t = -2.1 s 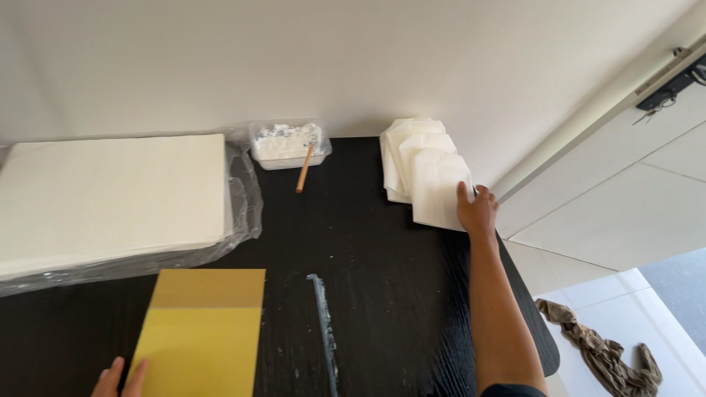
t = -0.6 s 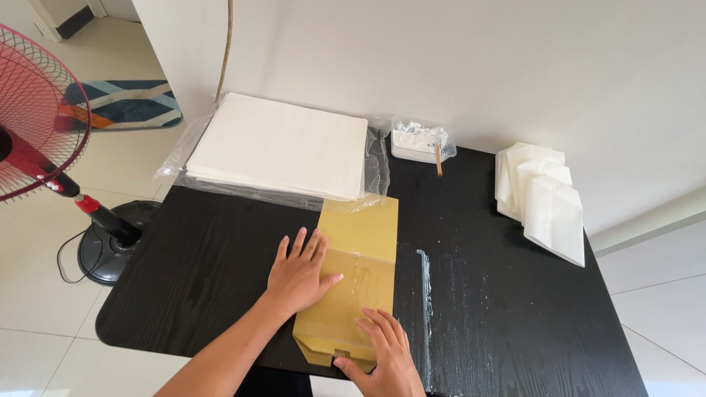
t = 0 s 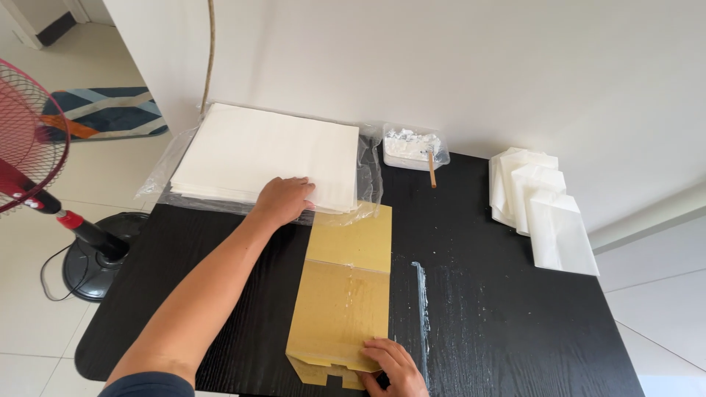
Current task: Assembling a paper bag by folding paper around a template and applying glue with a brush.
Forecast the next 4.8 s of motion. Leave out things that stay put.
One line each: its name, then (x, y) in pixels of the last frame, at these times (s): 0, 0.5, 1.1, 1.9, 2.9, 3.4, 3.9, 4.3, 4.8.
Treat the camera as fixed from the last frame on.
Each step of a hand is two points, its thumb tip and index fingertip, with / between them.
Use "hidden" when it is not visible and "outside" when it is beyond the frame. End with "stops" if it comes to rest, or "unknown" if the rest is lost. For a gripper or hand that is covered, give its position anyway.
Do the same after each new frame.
white paper sheet: (270, 154) (271, 155) (235, 235) (259, 340) (278, 318) stops
left hand: (312, 204)/(306, 194) (297, 195)/(305, 189) (213, 281)/(224, 276) (233, 364)/(235, 355) (265, 337)/(265, 304) (275, 333)/(274, 300) stops
right hand: (363, 370)/(364, 351) (360, 364)/(362, 354) (383, 359)/(388, 360) (397, 338)/(397, 326) (361, 361)/(358, 357) stops

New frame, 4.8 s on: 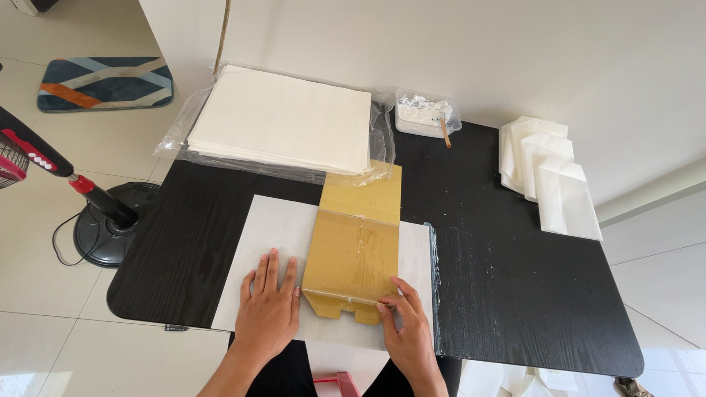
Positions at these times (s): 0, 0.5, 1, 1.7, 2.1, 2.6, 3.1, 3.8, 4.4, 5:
yellow cardboard template: (355, 243) (358, 242) (355, 237) (345, 233) (344, 233) (346, 235) (347, 238) (373, 236) stops
white paper sheet: (302, 270) (302, 268) (304, 270) (298, 270) (297, 270) (301, 269) (300, 270) (298, 273) (340, 279) (344, 279)
left hand: (297, 291)/(294, 260) (297, 291)/(294, 260) (296, 291)/(295, 259) (289, 290)/(285, 259) (290, 291)/(286, 259) (274, 276)/(234, 252) (295, 335)/(252, 261) (281, 311)/(247, 256) (318, 264)/(312, 237) (335, 264)/(327, 227)
right hand: (382, 307)/(378, 304) (382, 307)/(377, 304) (383, 304)/(377, 303) (378, 299)/(372, 297) (376, 297)/(371, 299) (357, 313)/(370, 295) (365, 314)/(361, 289) (363, 311)/(361, 294) (362, 311)/(361, 296) (367, 312)/(367, 296)

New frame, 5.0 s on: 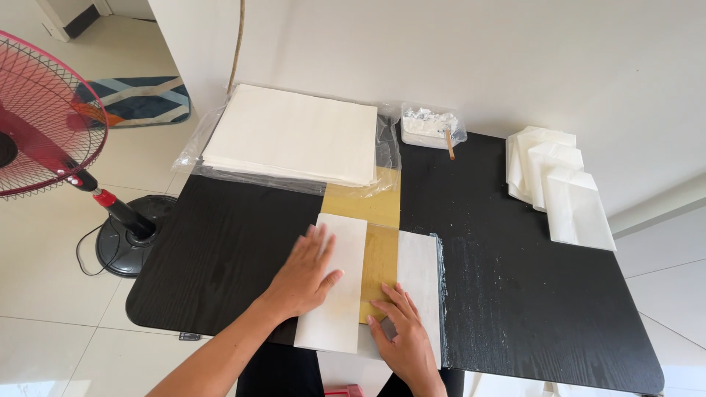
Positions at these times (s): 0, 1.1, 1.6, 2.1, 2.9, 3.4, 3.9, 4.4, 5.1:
left hand: (340, 273)/(333, 236) (359, 278)/(340, 235) (352, 298)/(336, 263) (354, 362)/(343, 272) (355, 319)/(343, 264) (360, 292)/(355, 249) (367, 270)/(360, 239) (367, 291)/(369, 236) (367, 293)/(367, 235)
right hand: (371, 320)/(372, 304) (355, 310)/(371, 288) (355, 311)/(371, 288) (356, 313)/(373, 291) (394, 253)/(418, 245) (402, 271)/(399, 276) (365, 272)/(368, 279) (394, 284)/(394, 261) (391, 354)/(396, 299)

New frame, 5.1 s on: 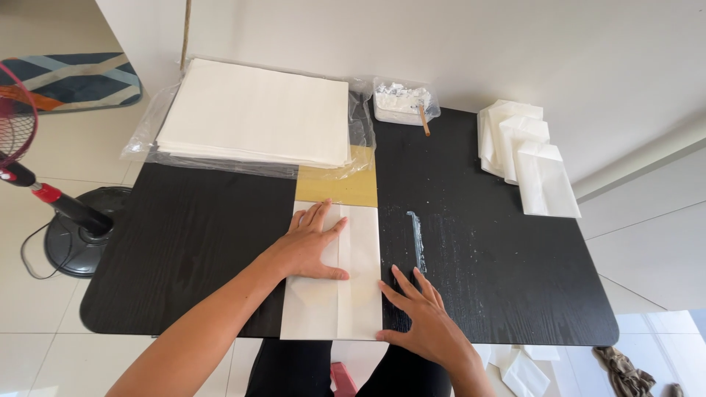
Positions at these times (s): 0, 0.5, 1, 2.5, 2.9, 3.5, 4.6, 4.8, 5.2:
right hand: (377, 336)/(380, 282) (376, 237)/(374, 221) (373, 319)/(387, 263) (375, 342)/(383, 282) stops

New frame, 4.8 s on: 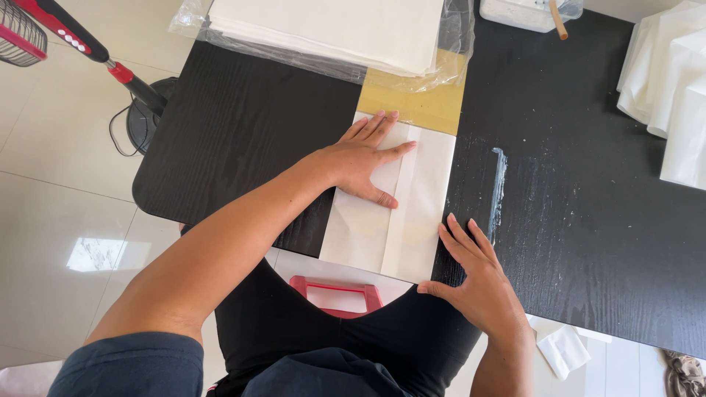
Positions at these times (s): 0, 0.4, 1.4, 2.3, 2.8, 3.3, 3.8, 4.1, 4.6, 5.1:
left hand: (397, 208)/(414, 141) (397, 208)/(415, 142) (399, 188)/(408, 134) (383, 202)/(386, 148) (383, 206)/(387, 153) stops
right hand: (417, 285)/(441, 224) (417, 285)/(441, 224) (418, 285)/(443, 225) (377, 247)/(435, 192) (368, 249)/(438, 203) (376, 247)/(439, 206) (380, 246)/(439, 206) (386, 242)/(439, 205) (390, 243)/(437, 206) (398, 242)/(438, 206)

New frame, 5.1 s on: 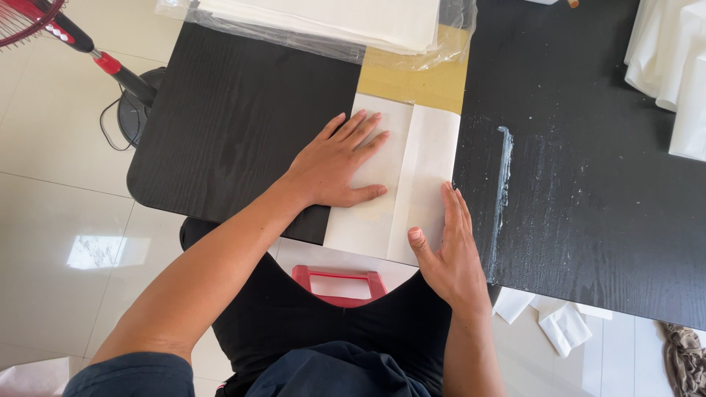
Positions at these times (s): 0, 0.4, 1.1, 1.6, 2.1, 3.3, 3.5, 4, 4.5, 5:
white paper sheet: (394, 178) (395, 177) (394, 179) (403, 183) (411, 190) (415, 182) (415, 185) (413, 193) stops
wooden glue brush: (572, 3) (572, 3) (572, 3) (572, 3) (572, 3) outside outside outside (646, 174) (629, 172)
left hand: (388, 193)/(388, 138) (387, 193)/(389, 137) (387, 197)/(387, 138) (387, 193)/(386, 132) (443, 185)/(443, 128) (467, 163)/(463, 139) (465, 174)/(469, 148) (464, 193)/(471, 161) stops
right hand: (406, 226)/(445, 189) (406, 227)/(444, 190) (367, 251)/(439, 186) (377, 258)/(457, 199) (528, 197)/(595, 177) outside outside outside (603, 157)/(588, 159) (588, 159)/(572, 166)

